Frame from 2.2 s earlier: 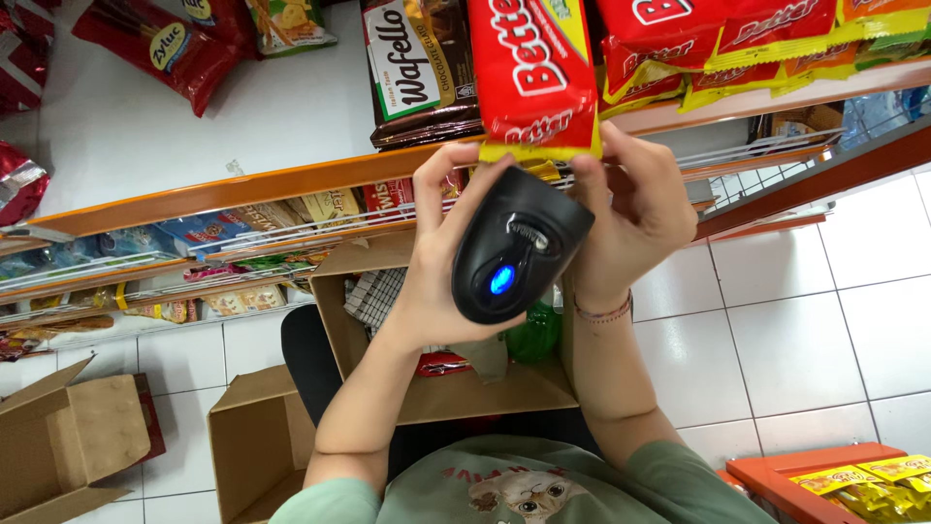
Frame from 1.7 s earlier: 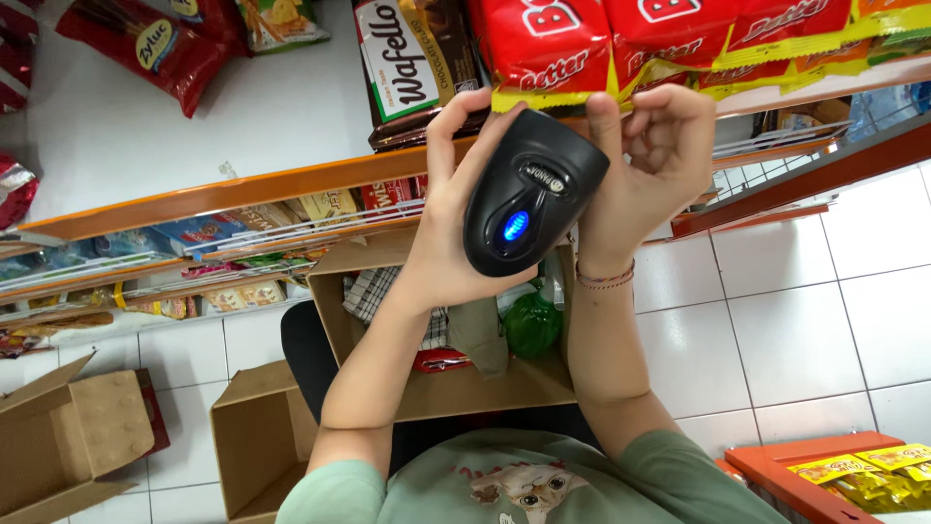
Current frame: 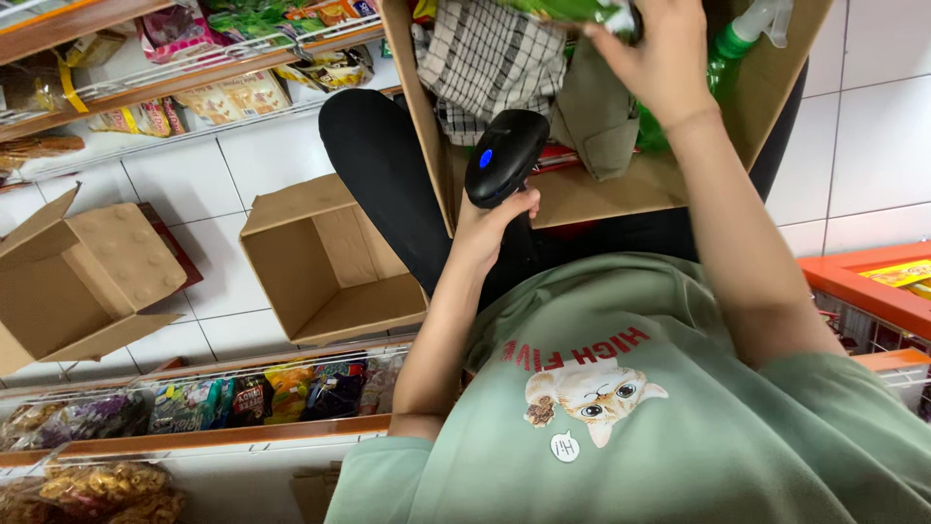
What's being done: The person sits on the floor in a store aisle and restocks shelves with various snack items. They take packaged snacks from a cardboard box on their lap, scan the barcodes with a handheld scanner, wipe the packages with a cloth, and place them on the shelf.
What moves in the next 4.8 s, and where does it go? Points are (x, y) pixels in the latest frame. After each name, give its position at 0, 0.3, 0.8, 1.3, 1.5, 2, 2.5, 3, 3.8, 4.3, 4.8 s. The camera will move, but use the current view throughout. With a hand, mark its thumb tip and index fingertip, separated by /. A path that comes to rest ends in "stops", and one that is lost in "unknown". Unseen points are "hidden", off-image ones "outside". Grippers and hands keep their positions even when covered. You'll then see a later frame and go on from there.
black barcode scanner: (505, 160) (522, 166) (540, 137) (527, 126) (560, 155) (650, 222) (641, 231) (508, 205) (411, 221) (439, 223) outside
green and white Vegetable and Cheese stick pack: hidden (591, 91) (606, 193) (621, 131) (642, 63) outside outside outside (568, 9) outside hidden
left hand: (537, 194)/(528, 176) (549, 225)/(539, 157) (551, 175)/(553, 162) (530, 206)/(546, 129) (605, 262)/(521, 88) (685, 269)/(667, 204) (683, 281)/(664, 183) (584, 249)/(539, 138) (472, 254)/(415, 160) (532, 260)/(396, 100) outside

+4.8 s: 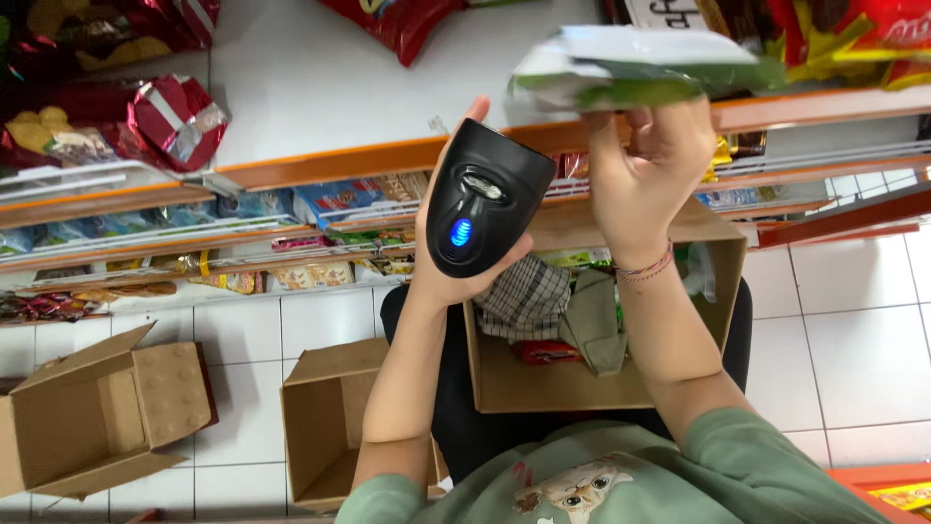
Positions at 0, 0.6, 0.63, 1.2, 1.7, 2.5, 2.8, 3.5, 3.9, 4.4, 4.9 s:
black barcode scanner: (484, 199) (494, 174) (500, 175) (533, 178) (468, 268) (477, 322) (475, 319) (476, 316) (481, 314) (487, 317) (505, 318)
green and white Vegetable and Cheese stick pack: (640, 70) (568, 23) (566, 23) (534, 22) (528, 101) stops
green Sari Gandum biscuit pack: (583, 256) (583, 256) (583, 256) (583, 256) (583, 256) (583, 256) (548, 252) (561, 252) (565, 253) (595, 272) (666, 291)
left hand: (540, 244)/(474, 132) (542, 205)/(497, 122) (545, 205)/(512, 136) (552, 197)/(542, 142) (523, 285)/(511, 259) (507, 338)/(498, 326) (505, 336)/(496, 329) (505, 331)/(494, 315) (511, 333)/(500, 315) (517, 334)/(510, 316) (534, 341)/(525, 325)
right hand: (587, 100)/(615, 69) (558, 81)/(598, 33) (557, 81)/(597, 30) (562, 87)/(571, 40) (544, 218)/(545, 193) (555, 264)/(545, 243) (552, 250)/(552, 232) (577, 245)/(585, 229) (607, 255)/(589, 227) (611, 271)/(605, 241) (676, 325)/(686, 290)

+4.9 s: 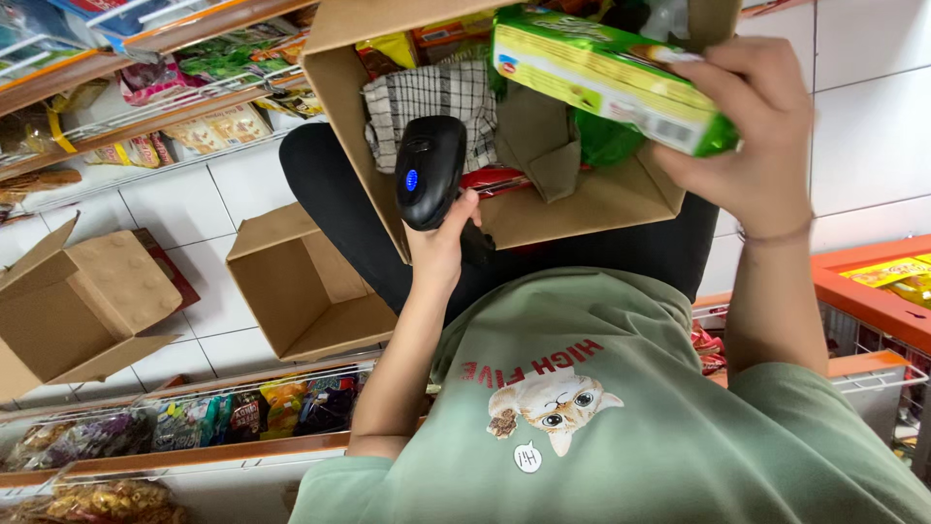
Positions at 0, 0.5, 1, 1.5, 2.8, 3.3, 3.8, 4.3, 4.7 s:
black barcode scanner: (431, 173) (722, 225) outside outside hidden hidden hidden hidden outside
green Sari Gandum biscuit pack: (608, 80) (788, 110) outside (893, 31) outside hidden hidden hidden hidden
left hand: (474, 196)/(461, 177) (645, 294)/(632, 219) (841, 363)/(885, 278) (893, 249)/(900, 99) outside outside outside outside outside
right hand: (665, 138)/(682, 77) (844, 182)/outside outside outside/(875, 144) outside unknown

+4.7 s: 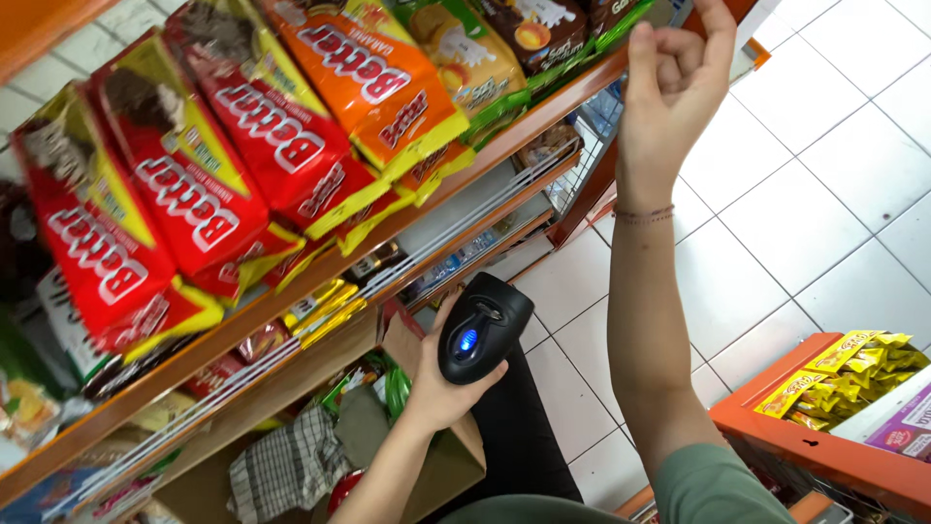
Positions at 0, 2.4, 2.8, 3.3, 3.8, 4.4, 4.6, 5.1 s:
black barcode scanner: (483, 327) outside stops
green Sari Gandum biscuit pack: hidden (290, 393) (306, 432) (362, 450) (322, 487) (358, 380) (344, 435) (274, 513)
olive green cloth: (362, 422) (320, 432) (332, 424) (243, 476) (215, 506) outside outside outside
left hand: (506, 365)/(482, 308) (374, 466)/(358, 440) (370, 428)/(361, 426) (298, 517)/(281, 497) (277, 500)/(200, 481) outside outside/(302, 491) outside/(133, 520)
right hand: (640, 34)/outside (302, 376)/(302, 361) (352, 431)/(317, 385) (386, 509)/(366, 419) outside/(326, 444) (358, 379)/(354, 349) (374, 444)/(326, 409) outside/(276, 466)

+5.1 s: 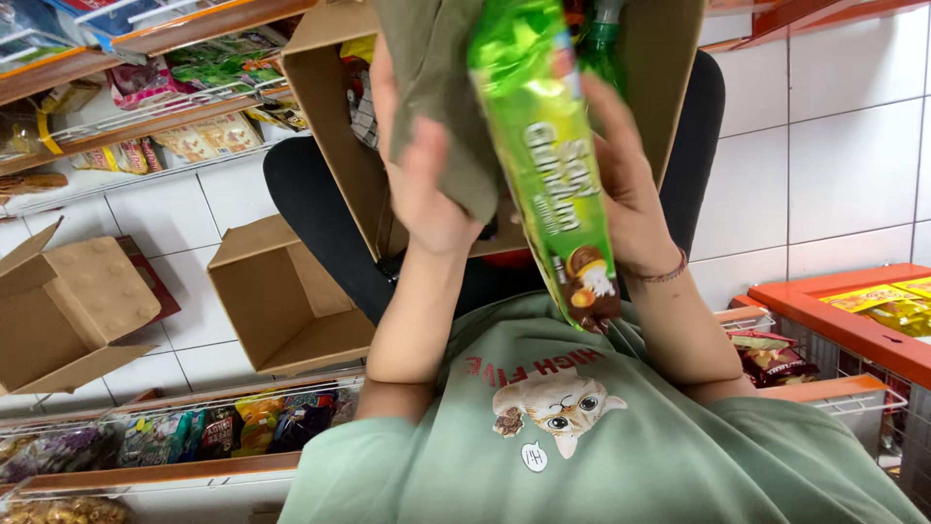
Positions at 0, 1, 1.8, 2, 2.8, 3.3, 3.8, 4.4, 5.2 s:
green Sari Gandum biscuit pack: (550, 160) (742, 127) (627, 108) (608, 55) (635, 64) (659, 100) (605, 79) (555, 64) (571, 198)
olive green cloth: (441, 102) (550, 112) (514, 125) (505, 128) stops
checkered cloth: (364, 109) (364, 109) (503, 168) (540, 188) (567, 210) (513, 228) (563, 232) (567, 195) (410, 118)
left hand: (440, 126)/(414, 39) (527, 151)/(536, 112) (501, 204)/(492, 159) (602, 277)/(597, 220) (578, 271)/(583, 223) (565, 285)/(498, 206) (568, 261)/(589, 250) (567, 264)/(585, 212) (435, 162)/(410, 115)
right hand: (571, 181)/(566, 103) (904, 95)/(818, 17) (653, 123)/(625, 85) (616, 120)/(575, 91) (690, 77)/(623, 51) (686, 156)/(615, 31) (664, 113)/(578, 79) (591, 153)/(544, 134) (612, 206)/(547, 190)

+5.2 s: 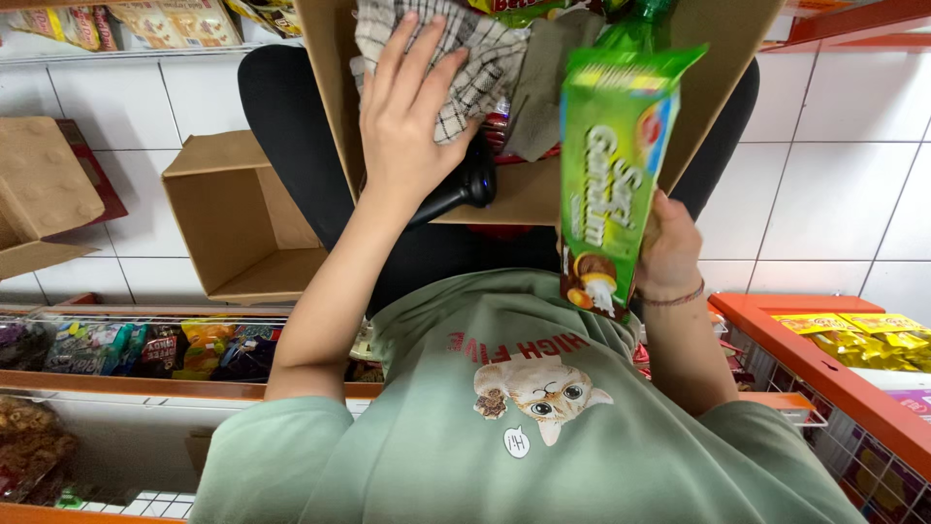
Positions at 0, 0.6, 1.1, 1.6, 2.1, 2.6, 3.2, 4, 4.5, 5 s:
black barcode scanner: (463, 182) (473, 174) (689, 263) (884, 356) outside hidden hidden hidden outside (740, 149)
green Sari Gandum biscuit pack: (614, 178) (642, 154) (816, 202) outside outside outside outside hidden hidden hidden
checkered cloth: (444, 58) (440, 112) stops
left hand: (470, 111)/(457, 51) (452, 232)/(436, 183) (571, 307)/(603, 231) (714, 368)/(752, 300) (850, 279)/(878, 225) outside outside outside outside (624, 205)/(618, 189)
right hand: (661, 193)/(587, 164) (719, 185)/(612, 135) (908, 190)/(846, 94) outside outside outside outside unknown

